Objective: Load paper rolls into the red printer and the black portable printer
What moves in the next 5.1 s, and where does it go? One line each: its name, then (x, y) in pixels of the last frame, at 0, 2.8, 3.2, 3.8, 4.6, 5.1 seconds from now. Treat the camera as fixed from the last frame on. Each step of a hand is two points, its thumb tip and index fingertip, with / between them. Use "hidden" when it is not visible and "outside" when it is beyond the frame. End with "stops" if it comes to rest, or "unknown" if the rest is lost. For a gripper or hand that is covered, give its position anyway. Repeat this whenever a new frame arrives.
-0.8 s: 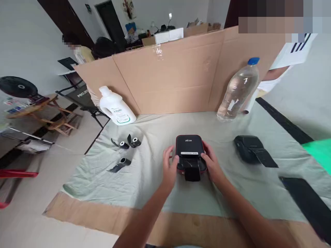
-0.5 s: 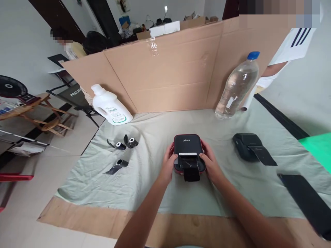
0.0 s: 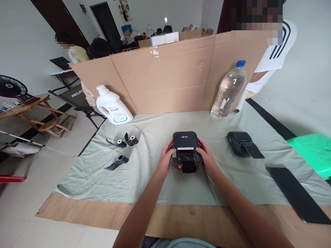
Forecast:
red printer with black lid: (185, 149) (113, 130) stops
black portable printer: (240, 143) (240, 143) (240, 143) (239, 144) (182, 159) (183, 158)
left hand: (175, 148)/(174, 139) (88, 139)/(81, 134) (138, 150)/(140, 140) (239, 159)/(232, 131) (178, 172)/(174, 146) (177, 170)/(176, 150)
right hand: (195, 147)/(195, 137) (133, 137)/(132, 126) (264, 145)/(266, 142) (260, 140)/(246, 138) (191, 159)/(189, 150) (191, 163)/(190, 151)

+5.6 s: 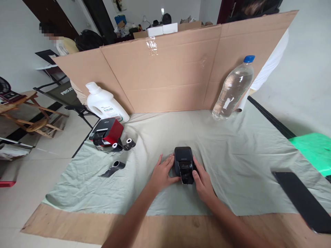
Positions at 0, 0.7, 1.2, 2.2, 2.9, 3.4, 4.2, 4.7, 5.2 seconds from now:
black portable printer: (184, 163) (183, 162) (182, 159) stops
thin black paper roll: (118, 165) (118, 165) (118, 165) (118, 165) (118, 165) (117, 164) (182, 153) stops
black paper roll with white core: hidden hidden (183, 157) (126, 154) (109, 157) stops
left hand: (180, 177)/(178, 156) (180, 175)/(176, 154) (174, 153)/(176, 142) (129, 158)/(128, 149) (110, 159)/(107, 156) (117, 167)/(114, 163) (185, 169)/(175, 155) (184, 174)/(183, 163) (183, 174)/(184, 165)
right hand: (193, 170)/(192, 156) (194, 168)/(192, 156) (194, 169)/(192, 156) (194, 167)/(192, 157) (194, 166)/(192, 157) (194, 167)/(192, 157) (185, 153)/(181, 149) (186, 151)/(180, 148) (186, 140)/(184, 134)

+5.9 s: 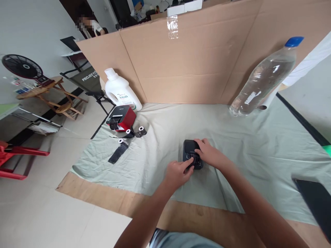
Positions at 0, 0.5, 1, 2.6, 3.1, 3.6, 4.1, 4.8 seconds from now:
red printer with black lid: (121, 118) (121, 118) (121, 118) (142, 108) (195, 142) (194, 145) stops
black portable printer: (192, 154) (192, 150) (257, 141) (261, 142) stops
black paper roll with white core: hidden hidden hidden hidden hidden hidden (195, 148) (196, 138)
left hand: (191, 167)/(193, 161) (198, 178)/(199, 177) (204, 189)/(207, 172) (125, 110)/(130, 116) (181, 143)/(185, 148) (181, 147)/(183, 143) (181, 146)/(186, 144) (176, 149)/(182, 144)
right hand: (197, 149)/(194, 143) (187, 155)/(196, 139) (250, 140)/(264, 129) (135, 121)/(145, 99) unknown

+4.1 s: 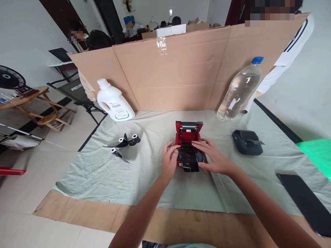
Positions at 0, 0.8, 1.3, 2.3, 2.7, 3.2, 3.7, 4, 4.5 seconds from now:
red printer with black lid: (189, 148) (189, 148) (189, 151) (185, 140) (185, 143) (189, 148) stops
black paper roll with white core: (136, 138) (136, 138) (136, 138) (136, 138) (135, 136) (165, 143) (190, 142) (187, 142) (187, 145)
black paper roll with white core: (188, 150) (189, 141) (169, 129) (135, 127) stops
left hand: (175, 150)/(180, 147) (171, 153)/(176, 147) (170, 152)/(176, 147) (171, 150)/(178, 149) (170, 151)/(176, 147) (171, 151)/(177, 149) (181, 164)/(184, 156) (184, 162)/(189, 160) (186, 163)/(191, 162)
right hand: (198, 161)/(192, 144) (190, 143)/(189, 142) (162, 130)/(169, 131) (135, 129)/(133, 125) (139, 138)/(134, 138) (164, 139)/(159, 133) (190, 143)/(183, 135) (188, 143)/(182, 140) (193, 137)/(193, 140)

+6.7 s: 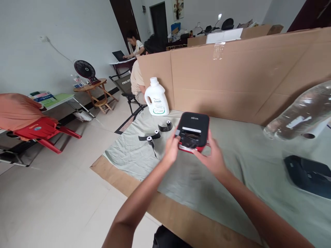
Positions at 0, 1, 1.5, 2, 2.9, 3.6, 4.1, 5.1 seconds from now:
red printer with black lid: (193, 131) (146, 118) (148, 120) stops
black portable printer: (309, 176) (309, 176) (309, 176) (273, 172) (217, 165) (217, 165) (217, 162) (220, 161)
thin black paper roll: hidden hidden hidden hidden hidden hidden (220, 160) (154, 141)
left hand: (179, 136)/(182, 126) (137, 116)/(140, 116) unknown
right hand: (194, 149)/(208, 128) (145, 126)/(152, 115) (314, 188)/outside unknown

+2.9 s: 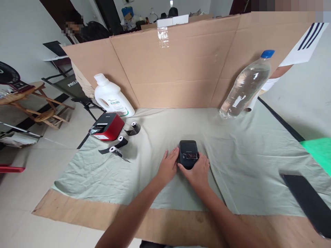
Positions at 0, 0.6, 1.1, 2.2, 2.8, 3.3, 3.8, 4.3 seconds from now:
black paper roll with white core: (123, 141) (123, 141) (123, 141) (123, 141) (123, 141) (121, 139) (167, 160) (189, 144)
thin black paper roll: hidden hidden (188, 150) (110, 154) (95, 166) stops
left hand: (173, 162)/(180, 148) (174, 159)/(180, 147) (179, 146)/(183, 139) (121, 152)/(115, 147) (101, 168)/(97, 163) (125, 139)/(121, 137) (165, 164)/(165, 147) (190, 175)/(178, 158)
right hand: (180, 162)/(196, 152) (181, 161)/(196, 152) (181, 162)/(196, 151) (181, 160)/(196, 152) (180, 160)/(195, 151) (179, 162)/(194, 151) (181, 163)/(176, 154) (193, 144)/(189, 142)

